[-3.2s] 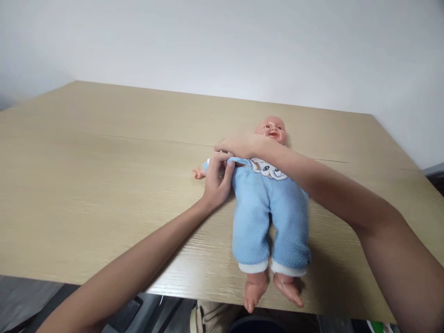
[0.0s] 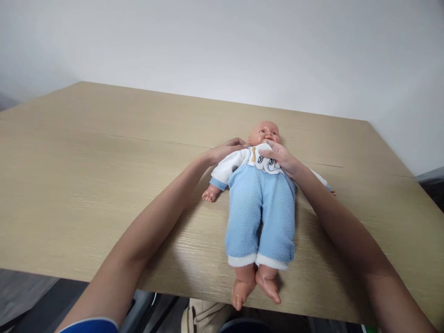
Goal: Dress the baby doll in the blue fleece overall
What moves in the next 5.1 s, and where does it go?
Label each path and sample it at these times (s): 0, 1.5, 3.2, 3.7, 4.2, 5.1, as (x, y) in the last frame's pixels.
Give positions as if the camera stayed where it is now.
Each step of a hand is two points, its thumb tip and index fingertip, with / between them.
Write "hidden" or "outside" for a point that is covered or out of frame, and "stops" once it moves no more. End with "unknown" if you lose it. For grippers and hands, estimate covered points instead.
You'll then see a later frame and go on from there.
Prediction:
right hand: (253, 153)/(261, 151) (307, 159)/(317, 151) unknown

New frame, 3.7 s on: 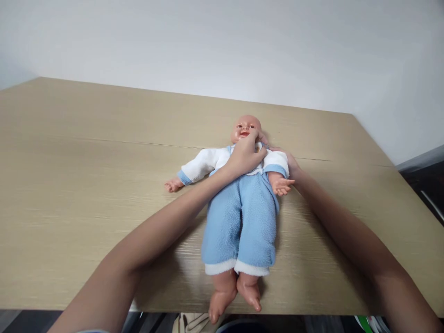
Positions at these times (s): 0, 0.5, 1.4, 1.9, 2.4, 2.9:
left hand: (261, 148)/(265, 144) (263, 154)/(268, 150) (247, 156)/(245, 149) (220, 169)/(217, 171) (226, 161)/(224, 159) (281, 175)/(290, 160)

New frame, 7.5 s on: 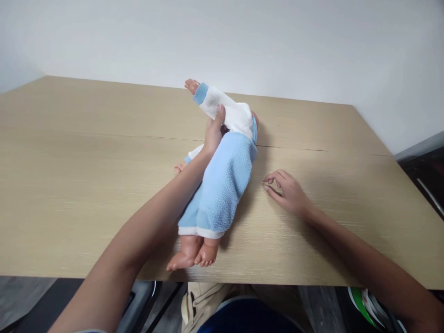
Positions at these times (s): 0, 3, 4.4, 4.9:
baby doll in white outfit: (229, 153) outside outside outside
blue fleece overall: (223, 183) outside outside outside
right hand: (266, 186)/(265, 185) outside outside/(271, 327) (223, 309)/(223, 303)

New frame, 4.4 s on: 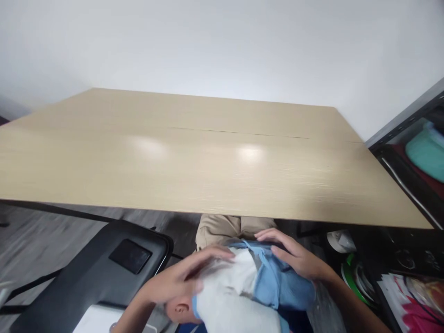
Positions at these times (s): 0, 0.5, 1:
left hand: (211, 285)/(230, 261) (224, 256)/(213, 263) (210, 277)/(204, 275)
right hand: (270, 252)/(258, 245) (224, 251)/(224, 248) (246, 228)/(247, 233)

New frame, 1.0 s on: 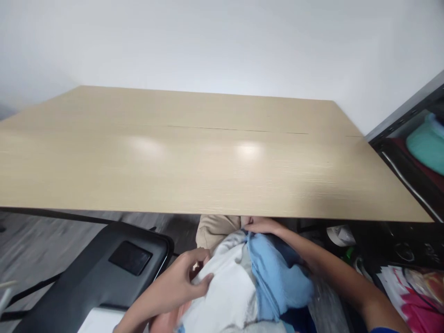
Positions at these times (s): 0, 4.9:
baby doll in white outfit: (232, 289) (249, 178)
right hand: (246, 226)/(247, 232) (266, 150)/(263, 154)

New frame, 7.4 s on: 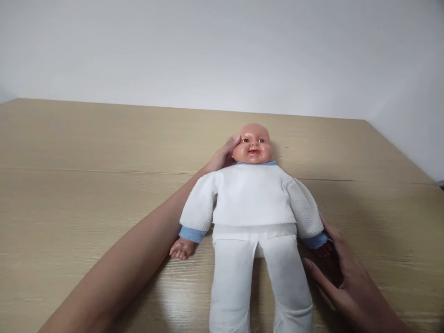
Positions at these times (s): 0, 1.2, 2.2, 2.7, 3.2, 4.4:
left hand: (240, 135)/(251, 134) (244, 135)/(259, 140) (245, 136)/(257, 140) (222, 140)/(234, 142) (176, 190)/(186, 189) unknown
right hand: (307, 259)/(313, 217) (307, 257)/(310, 219) (305, 255)/(310, 218) (304, 246)/(312, 211) unknown

